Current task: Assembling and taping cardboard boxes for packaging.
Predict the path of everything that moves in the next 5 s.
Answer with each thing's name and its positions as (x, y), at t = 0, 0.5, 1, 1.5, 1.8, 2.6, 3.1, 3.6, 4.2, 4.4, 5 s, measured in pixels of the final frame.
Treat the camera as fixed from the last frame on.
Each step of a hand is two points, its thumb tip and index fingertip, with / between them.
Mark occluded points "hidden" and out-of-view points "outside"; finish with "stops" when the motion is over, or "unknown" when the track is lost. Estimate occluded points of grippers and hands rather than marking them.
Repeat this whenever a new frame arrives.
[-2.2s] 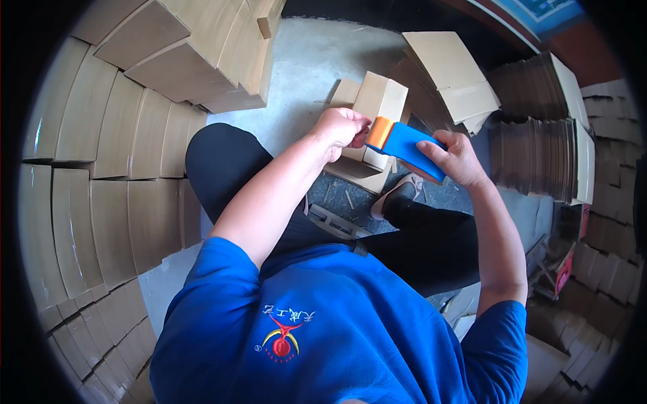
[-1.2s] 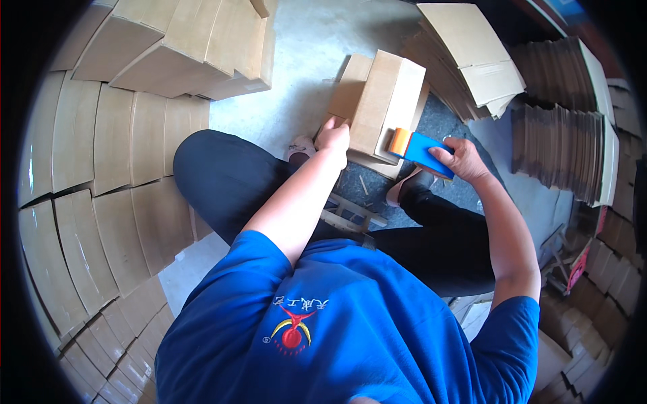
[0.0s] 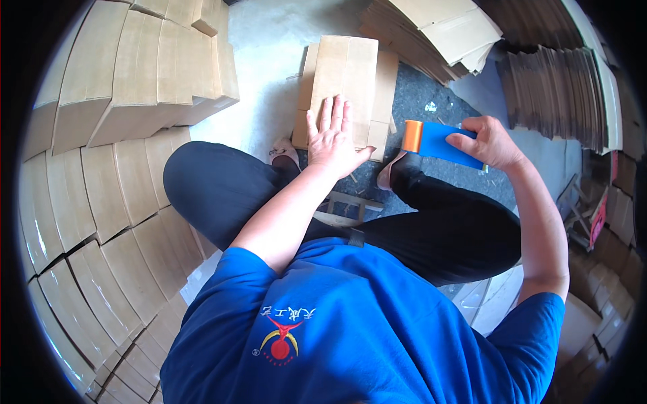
blue and orange tape dispenser: (441, 142) (375, 145) (393, 161) (423, 146) (441, 137) (416, 100) (394, 118) (370, 81) (355, 84) (360, 84) (438, 105)
brown cardboard box: (344, 91) (341, 93) (350, 86) (345, 89) (362, 89) (346, 88) (346, 88) (346, 88) (346, 88) (348, 89) (362, 88)
left hand: (370, 147)/(345, 100) (350, 157)/(344, 102) (350, 160)/(345, 102) (334, 46)/(309, 32) (307, 62)/(295, 74) (347, 59)/(381, 82) (356, 103)/(365, 104) (303, 72)/(306, 73) (305, 89)/(289, 94) (327, 80)/(320, 81) (321, 72)/(322, 77)
right hand: (448, 138)/(466, 146) (370, 151)/(378, 150) (367, 162)/(367, 139) (361, 163)/(367, 160) (419, 127)/(417, 121) (439, 97)/(445, 93) (410, 106)/(419, 112) (372, 70)/(400, 79) (358, 77)/(385, 80) (360, 76)/(387, 81) (444, 97)/(463, 108)

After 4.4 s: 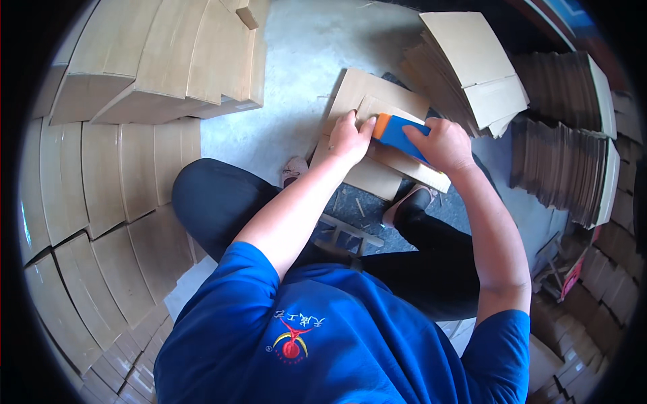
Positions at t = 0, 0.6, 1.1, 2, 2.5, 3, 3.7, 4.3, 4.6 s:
blue and orange tape dispenser: (402, 135) (465, 171) (462, 171) (489, 195) (444, 176) (460, 196) (449, 190) (470, 90) hidden
brown cardboard box: (396, 144) (405, 145) (423, 150) (429, 151) (426, 151) (427, 148) (404, 147) outside hidden
left hand: (364, 116)/(354, 113) (360, 107)/(355, 107) (409, 146)/(402, 111) (440, 186)/(440, 137) (428, 193)/(440, 148) (432, 193)/(443, 144) (377, 128)/(352, 113) (347, 1)/outside unknown
right hand: (407, 130)/(427, 138) (473, 167)/(484, 177) (470, 170)/(482, 179) (496, 195)/(500, 203) (442, 182)/(448, 169) (442, 182)/(450, 163) (449, 191)/(460, 168) (487, 69)/(491, 56) unknown

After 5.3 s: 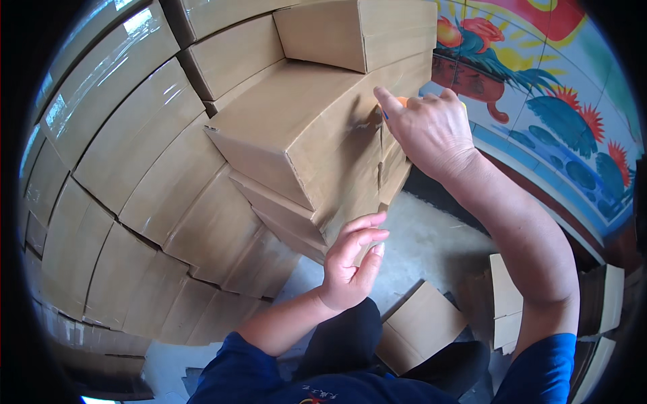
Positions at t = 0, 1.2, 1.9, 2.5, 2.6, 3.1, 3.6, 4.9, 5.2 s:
blue and orange tape dispenser: (399, 106) (412, 106) (451, 382) (466, 399) (467, 400) outside (475, 387) (432, 389) (432, 388)
brown cardboard box: (421, 327) (421, 327) (421, 327) (411, 327) (410, 329) (436, 336) (454, 372) (442, 361) (439, 357)
left hand: (379, 247)/(385, 234) (390, 299)/(395, 295) (441, 334)/(448, 321) (382, 327)/(373, 313) (380, 325)/(372, 314) (409, 326)/(405, 324) (431, 381)/(429, 365) (434, 353)/(444, 343) (425, 372)/(424, 366)
right hand: (407, 118)/(390, 92) (396, 85)/(366, 53) (455, 382)/(466, 379) outside/(473, 397) outside/(474, 397) outside/(481, 400) (459, 370)/(463, 373) (430, 372)/(435, 372) (430, 370)/(436, 371)

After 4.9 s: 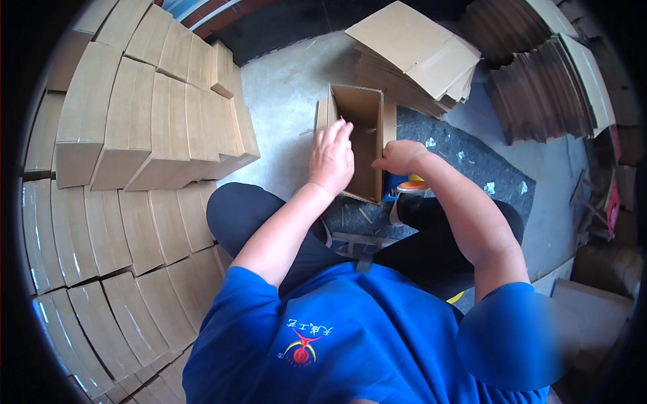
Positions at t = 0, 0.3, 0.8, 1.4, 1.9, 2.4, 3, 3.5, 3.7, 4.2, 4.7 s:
blue and orange tape dispenser: (402, 184) (403, 183) (405, 185) (403, 186) (399, 180) (393, 131) stops
left hand: (349, 143)/(349, 126) (371, 171)/(367, 167) (368, 117)/(368, 91) (362, 135)/(367, 121) (380, 185)/(340, 147) (366, 179)/(352, 150) (346, 162)/(354, 151) (343, 128)/(339, 126) (355, 114)/(337, 102) (361, 116)/(342, 109) (363, 115)/(341, 107)
right hand: (376, 167)/(390, 165) (376, 165)/(389, 163) (377, 166)/(391, 166) (375, 166)/(390, 151) (358, 162)/(383, 141) (370, 120)/(386, 97) (369, 127)/(380, 111) stops

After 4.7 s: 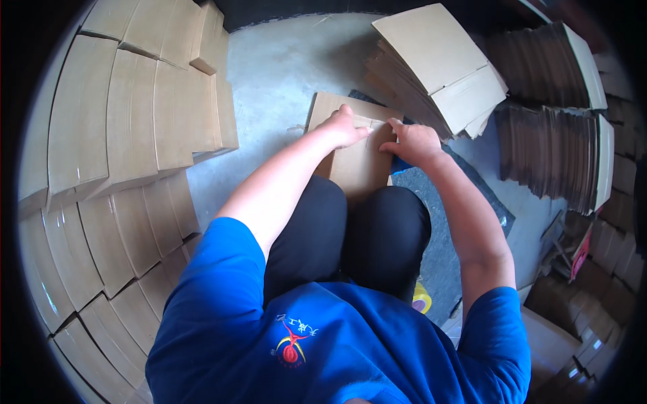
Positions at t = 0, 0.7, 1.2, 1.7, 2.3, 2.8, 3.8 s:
blue and orange tape dispenser: (402, 163) (441, 154) (418, 150) (415, 144) (405, 144) stops
left hand: (371, 132)/(345, 112) (386, 97)/(412, 130) (381, 113)/(391, 127) (336, 115)/(339, 117) (336, 124)/(334, 127) (321, 122)/(322, 126) (331, 140)/(323, 141)
right hand: (382, 150)/(393, 127) (470, 152)/(465, 150) (444, 140)/(441, 150) (423, 137)/(439, 146) (413, 135)/(427, 144) stops

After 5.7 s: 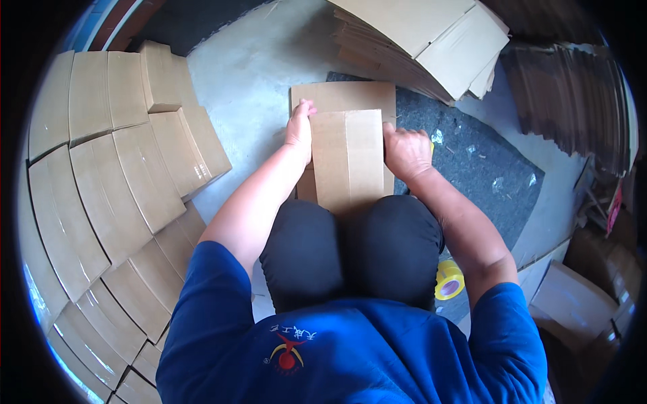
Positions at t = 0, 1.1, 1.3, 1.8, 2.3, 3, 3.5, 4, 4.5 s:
blue and orange tape dispenser: (429, 149) (435, 234) (382, 227) (410, 215) (396, 213) (450, 227) (398, 220) (350, 256) (425, 214)
brown cardboard box: (348, 160) (323, 293) (323, 293) (323, 293) (323, 293) (354, 273) (349, 271) (352, 248) (356, 229)
left hand: (300, 99)/(310, 101) (352, 238)/(385, 232) (322, 199)/(334, 198) (311, 190)/(313, 193) (302, 198)/(298, 198) (376, 231)/(359, 194) (374, 231)/(356, 195) (367, 133)/(358, 108) (289, 139)/(279, 148)
right hand: (389, 140)/(391, 138) (480, 236)/(471, 223) (391, 238)/(415, 210) (416, 219)/(434, 208) (402, 219)/(420, 202) (452, 231)/(471, 224) (379, 222)/(391, 218) (344, 252)/(358, 241) (417, 190)/(417, 182)

